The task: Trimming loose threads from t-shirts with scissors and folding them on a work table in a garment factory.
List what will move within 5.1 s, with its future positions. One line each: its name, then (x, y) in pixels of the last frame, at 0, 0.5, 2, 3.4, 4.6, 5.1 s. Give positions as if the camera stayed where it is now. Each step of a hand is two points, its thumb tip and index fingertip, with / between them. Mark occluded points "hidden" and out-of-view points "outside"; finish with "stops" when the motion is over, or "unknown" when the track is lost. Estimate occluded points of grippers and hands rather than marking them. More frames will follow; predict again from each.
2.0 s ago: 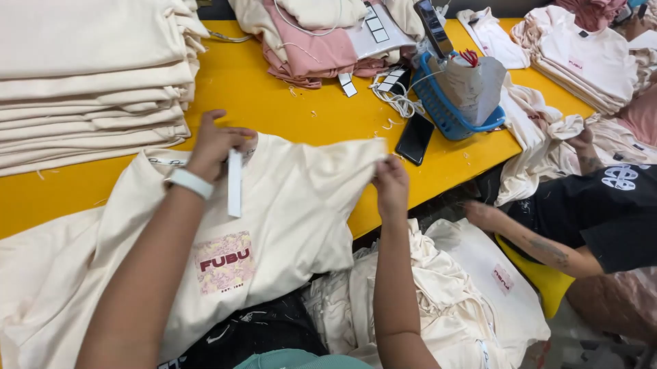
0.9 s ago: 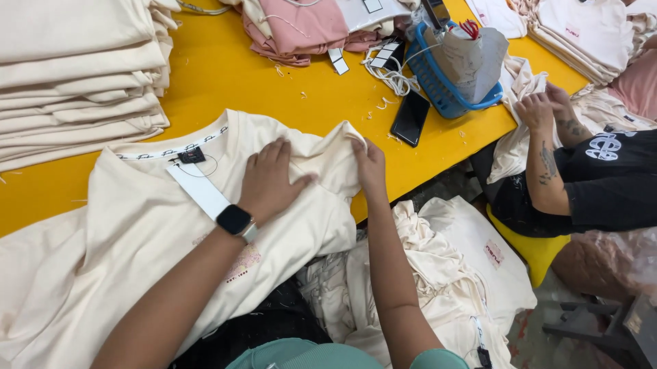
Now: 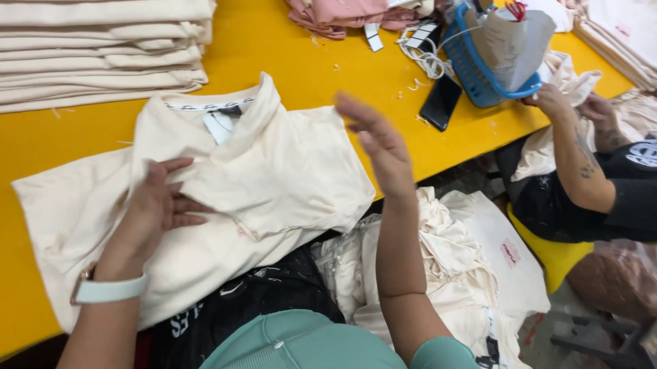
cream FUBU t-shirt: (210, 205) (201, 208) (200, 204) (186, 213) (183, 217) (176, 210)
left hand: (150, 159)/(193, 161) (181, 198)/(170, 179) (175, 196)/(179, 163) (220, 232)/(215, 205) unknown
right hand: (361, 136)/(346, 105) (279, 163)/(268, 142) (343, 196)/(324, 186) (382, 187)/(356, 214) (238, 188)/(252, 147) (264, 180)/(285, 128)

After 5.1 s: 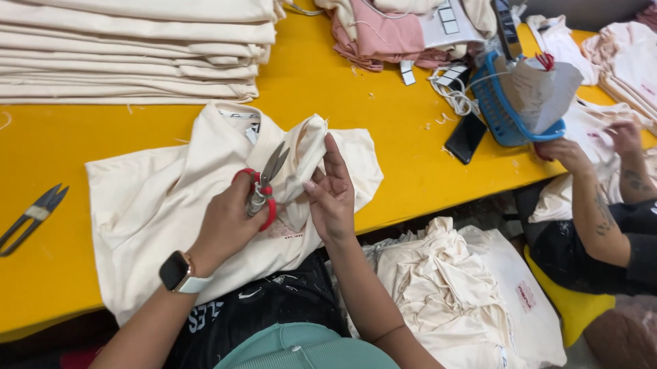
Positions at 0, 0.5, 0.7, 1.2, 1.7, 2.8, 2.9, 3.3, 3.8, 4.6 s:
red-handled scissors: (261, 192) (267, 203) (261, 205) (273, 219) (282, 216) (295, 217) (294, 218) (297, 214) stops
left hand: (271, 209)/(257, 187) (280, 220)/(270, 204) (274, 230)/(262, 200) (264, 245)/(266, 221) (271, 243)/(274, 214) (283, 243)/(289, 214) (281, 245)/(287, 217) (285, 243)/(289, 216) stops
right hand: (307, 183)/(331, 139) (306, 191)/(311, 177) (310, 193)/(321, 161) (304, 199)/(330, 158) (306, 201)/(333, 161) (319, 198)/(345, 160) stops

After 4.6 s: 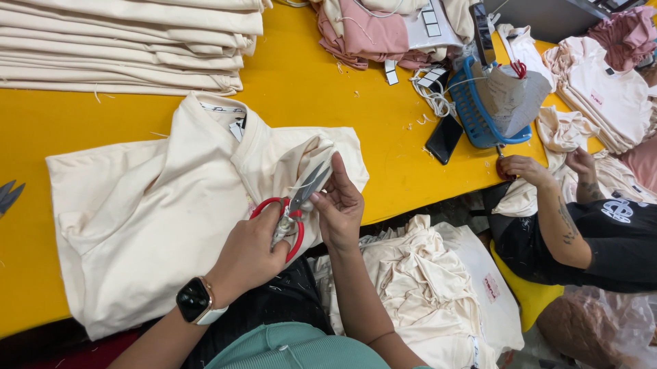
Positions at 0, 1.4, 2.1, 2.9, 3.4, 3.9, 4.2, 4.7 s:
red-handled scissors: (292, 211) (290, 203) (283, 207) (265, 192) (260, 208) (275, 205) (266, 213) (276, 226)
left hand: (279, 243)/(284, 215) (277, 235)/(283, 208) (269, 237)/(278, 211) (284, 213)/(272, 191) (284, 226)/(269, 206) (287, 225)/(276, 206) (277, 239)/(265, 213) (268, 255)/(266, 228)
right hand: (309, 196)/(338, 156) (304, 199)/(332, 161) (301, 203)/(332, 165) (297, 214)/(335, 173) (351, 194)/(374, 151) (301, 204)/(314, 167) (303, 202)/(310, 166) (306, 206)/(326, 167)

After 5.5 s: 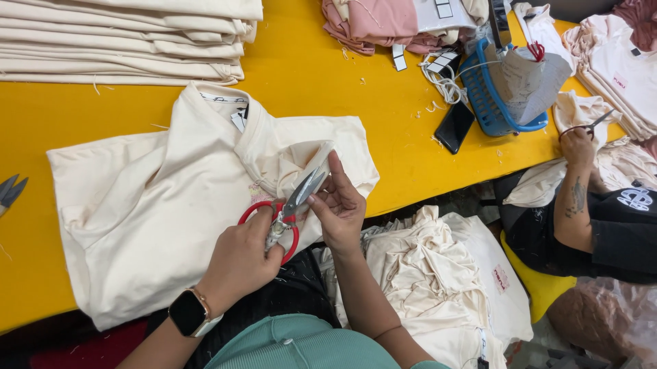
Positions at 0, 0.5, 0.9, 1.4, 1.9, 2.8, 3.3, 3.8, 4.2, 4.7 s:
left hand: (272, 246)/(274, 215) (271, 250)/(276, 219) (275, 245)/(282, 214) (277, 244)/(284, 211) (277, 245)/(282, 213) (273, 249)/(277, 218) (272, 246)/(276, 214) (270, 247)/(276, 214) (274, 245)/(279, 212) (271, 252)/(271, 237)
right hand: (306, 198)/(334, 157) (317, 192)/(337, 163) (315, 196)/(339, 160) (311, 199)/(336, 160) (315, 193)/(338, 159) (316, 194)/(335, 159) (314, 193)/(335, 158) (313, 193)/(336, 158) (310, 196)/(335, 159) (319, 190)/(333, 166)

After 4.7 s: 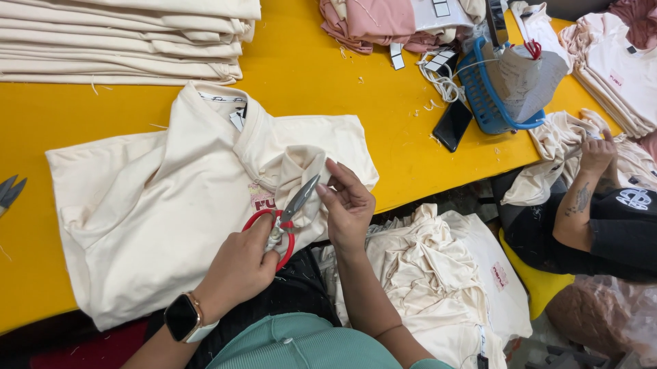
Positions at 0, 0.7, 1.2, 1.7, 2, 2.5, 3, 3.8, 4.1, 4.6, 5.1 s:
cream FUBU t-shirt: (209, 187) (211, 187) (211, 188) (213, 189) (213, 189) (209, 187) (205, 184) (248, 205) (256, 196) (245, 214) (234, 186)
red-handled scissors: (282, 221) (293, 214) (268, 198) (264, 184) (272, 179) (280, 224) (277, 220) outside outside stops
left hand: (271, 250)/(272, 236) (284, 249)/(289, 226) (279, 230)/(283, 201) (295, 200)/(282, 177) (291, 207)/(279, 178) (272, 249)/(271, 223) (262, 247)/(265, 220) outside (154, 109)/(159, 97) (179, 184)/(192, 165) (72, 131)/(52, 119)
right hand: (319, 188)/(333, 165) (314, 194)/(337, 162) (317, 191)/(337, 157) (318, 191)/(338, 148) (312, 194)/(339, 151) (314, 187)/(337, 150) (307, 182)/(331, 146) (446, 168)/(450, 156) (226, 123)/(223, 87) (269, 133)/(267, 87) (161, 118)/(167, 67)

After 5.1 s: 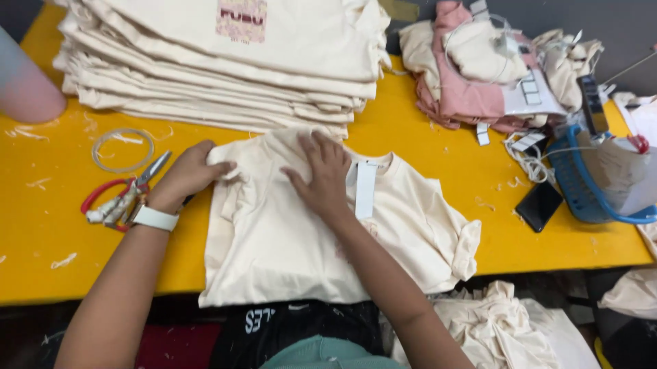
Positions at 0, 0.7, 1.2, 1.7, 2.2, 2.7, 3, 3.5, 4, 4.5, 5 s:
cream FUBU t-shirt: (323, 225) (321, 220) (333, 229) (334, 228) (336, 236) (336, 236) (334, 236) (333, 237) (338, 236) stops
left hand: (230, 166)/(219, 156) (197, 134)/(183, 132) (314, 196)/(318, 181) (336, 190)/(342, 183) (349, 239)/(344, 229) (334, 265)/(338, 260) (342, 290)/(346, 276) (293, 268)/(287, 268) (298, 245)/(303, 234) (288, 250)/(285, 213) (302, 262)/(321, 244)
right hand: (289, 165)/(304, 132) (255, 208)/(286, 152) (349, 166)/(350, 147) (350, 289)/(347, 287) (363, 244)/(360, 246) (358, 301)/(359, 303) (385, 303)/(378, 282) (375, 261)/(387, 262) (416, 253)/(408, 242) (421, 250)/(408, 232) (430, 243)/(391, 222)

